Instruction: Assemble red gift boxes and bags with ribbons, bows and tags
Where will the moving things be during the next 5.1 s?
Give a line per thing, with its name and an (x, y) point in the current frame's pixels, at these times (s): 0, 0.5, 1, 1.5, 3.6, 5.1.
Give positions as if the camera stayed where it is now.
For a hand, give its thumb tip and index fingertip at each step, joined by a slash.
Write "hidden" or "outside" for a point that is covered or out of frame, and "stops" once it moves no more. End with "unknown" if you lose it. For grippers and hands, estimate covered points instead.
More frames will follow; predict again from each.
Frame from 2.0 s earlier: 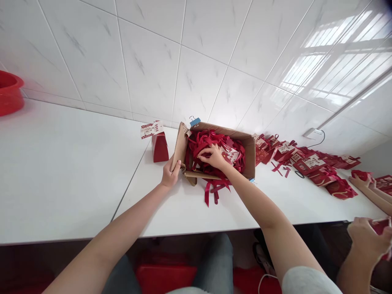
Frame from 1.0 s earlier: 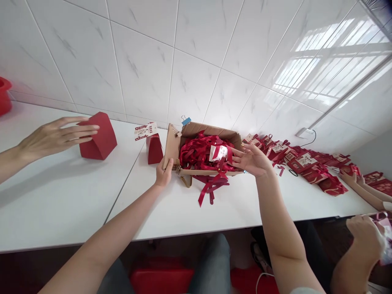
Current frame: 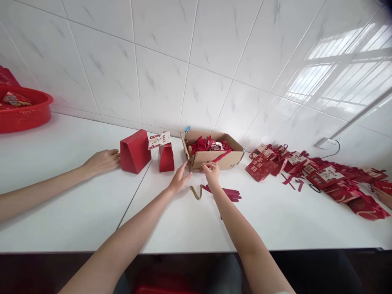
red gift box: (166, 159) (169, 157) (168, 162) (172, 162) hidden (182, 158)
white printed tag: (159, 140) (160, 142) (172, 141) (176, 142) hidden (186, 155)
dark red handle strap: hidden hidden hidden hidden (231, 195) (219, 182)
left hand: (190, 172)/(188, 162) (177, 157)/(169, 149) (170, 142)/(169, 139) (175, 145)/(171, 139) unknown
right hand: (203, 164)/(203, 165) (205, 181)/(204, 183) (204, 181)/(204, 184) (205, 180)/(206, 182) (239, 197)/(238, 196) (242, 180)/(245, 180)

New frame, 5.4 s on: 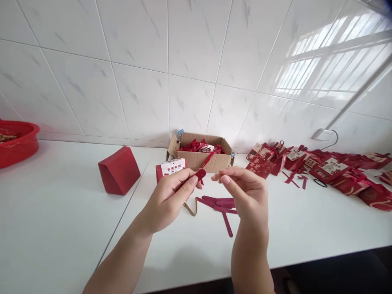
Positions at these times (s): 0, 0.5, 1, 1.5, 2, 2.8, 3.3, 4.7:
dark red handle strap: (200, 176) (196, 180) (196, 181) (198, 182) (199, 183) (204, 184) (207, 185) (192, 192)
small gold fastener: (215, 177) (194, 181) (198, 181) (197, 184) (196, 185) (199, 184) (201, 186) (201, 187)
left hand: (196, 178)/(199, 190) (191, 183)/(191, 192) (191, 184)/(192, 193) (191, 185)/(195, 191) (192, 185)/(195, 193) (189, 189)/(197, 190) (188, 191)/(200, 190) (192, 177)/(187, 193)
right hand: (222, 180)/(221, 174) (194, 190)/(195, 186) (197, 189)/(200, 187) (196, 191)/(198, 188) (197, 192)/(198, 190) (200, 190)/(203, 188) (199, 190)/(205, 181) (201, 191)/(204, 189)

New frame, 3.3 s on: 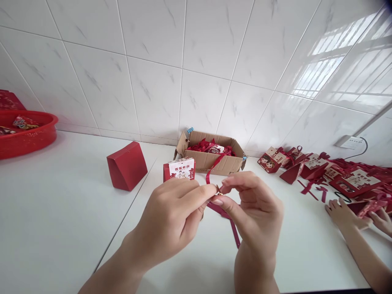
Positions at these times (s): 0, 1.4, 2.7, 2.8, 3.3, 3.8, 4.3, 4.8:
red gift box: (176, 173) (176, 173) (176, 173) (176, 173) (176, 173) (176, 173) (176, 173) (181, 184)
dark red handle strap: (217, 189) (203, 196) (202, 189) (203, 189) (214, 187) (220, 193) (185, 200) (194, 188)
left hand: (202, 198)/(217, 198) (207, 181)/(201, 200) (207, 193)/(214, 191) (207, 193)/(215, 191) (205, 194)/(217, 193) (203, 203)/(221, 204) (176, 176)/(175, 158) (182, 169)/(182, 164)
right hand: (215, 198)/(224, 188) (218, 199)/(223, 198) (213, 200)/(220, 199) (213, 198)/(220, 197) (215, 192)/(221, 191) (218, 202)/(225, 202) (206, 221)/(207, 224) (208, 216)/(204, 219)

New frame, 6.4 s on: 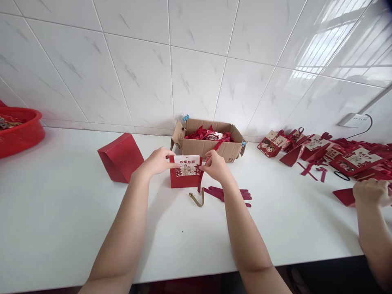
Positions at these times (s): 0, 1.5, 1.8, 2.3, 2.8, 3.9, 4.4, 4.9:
dark red handle strap: (200, 179) (197, 175) (197, 175) (197, 175) (196, 175) (200, 175) (199, 176) (188, 170)
left hand: (182, 164)/(175, 163) (183, 164)/(178, 162) (183, 164)/(179, 160) (184, 164)/(181, 159) (183, 164)/(182, 159) (184, 163)/(187, 152) (191, 159)/(185, 161) (189, 160)/(184, 162)
right hand: (201, 167)/(201, 157) (197, 166)/(193, 152) (197, 166)/(193, 153) (197, 166)/(194, 152) (198, 166)/(195, 152) (199, 168)/(196, 152) (198, 168)/(195, 152) (192, 160)/(192, 162)

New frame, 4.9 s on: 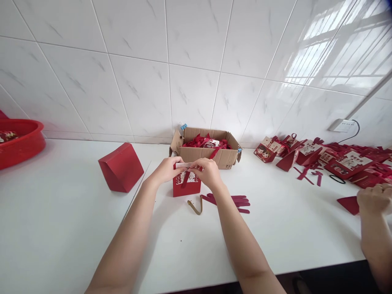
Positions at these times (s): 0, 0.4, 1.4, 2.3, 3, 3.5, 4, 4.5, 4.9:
red gift box: (186, 182) (185, 184) (192, 228) (192, 224) (192, 223) (208, 197) (207, 183) (206, 184) (198, 199)
white printed tag: (186, 174) (186, 175) (194, 220) (193, 218) (192, 218) (208, 188) (209, 172) (209, 173) (199, 190)
dark red handle strap: (186, 178) (187, 179) (195, 225) (199, 223) (198, 223) (203, 195) (201, 172) (198, 172) (172, 166)
left hand: (187, 168)/(183, 170) (191, 168)/(186, 172) (192, 203)/(197, 204) (195, 195)/(200, 194) (198, 200)/(199, 207) (194, 198)/(195, 167) (189, 182)/(184, 177) (186, 181)/(183, 189) (152, 159)/(154, 161)
right hand: (190, 168)/(190, 170) (191, 167)/(191, 169) (200, 209)/(206, 205) (204, 215)/(209, 208) (203, 218)/(208, 209) (208, 181)/(216, 182) (214, 159)/(223, 168) (216, 158)/(223, 166) (198, 175)/(209, 179)

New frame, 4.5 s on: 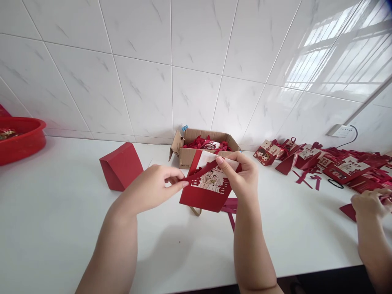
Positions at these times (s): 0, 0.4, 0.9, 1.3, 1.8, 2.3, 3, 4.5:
red gift box: (207, 185) (199, 200) (190, 211) (192, 208) (197, 206) (198, 202) (195, 197) (200, 188)
white printed tag: (210, 174) (200, 190) (193, 207) (195, 206) (197, 202) (196, 199) (197, 194) (201, 185)
dark red handle strap: (200, 172) (174, 165) (170, 190) (179, 187) (183, 185) (183, 185) (182, 189) (184, 177)
left hand: (187, 181)/(184, 189) (156, 159)/(158, 161) (172, 169)/(172, 167) (185, 183)/(190, 188) (192, 182)/(197, 188) (190, 182)/(199, 182) (189, 185)/(196, 183) (191, 185)/(202, 178)
right hand: (218, 159)/(224, 167) (200, 176)/(210, 180) (192, 203)/(200, 200) (191, 201)/(199, 198) (195, 194)/(205, 193) (196, 189)/(204, 189) (196, 187)/(202, 186) (201, 189)/(210, 186)

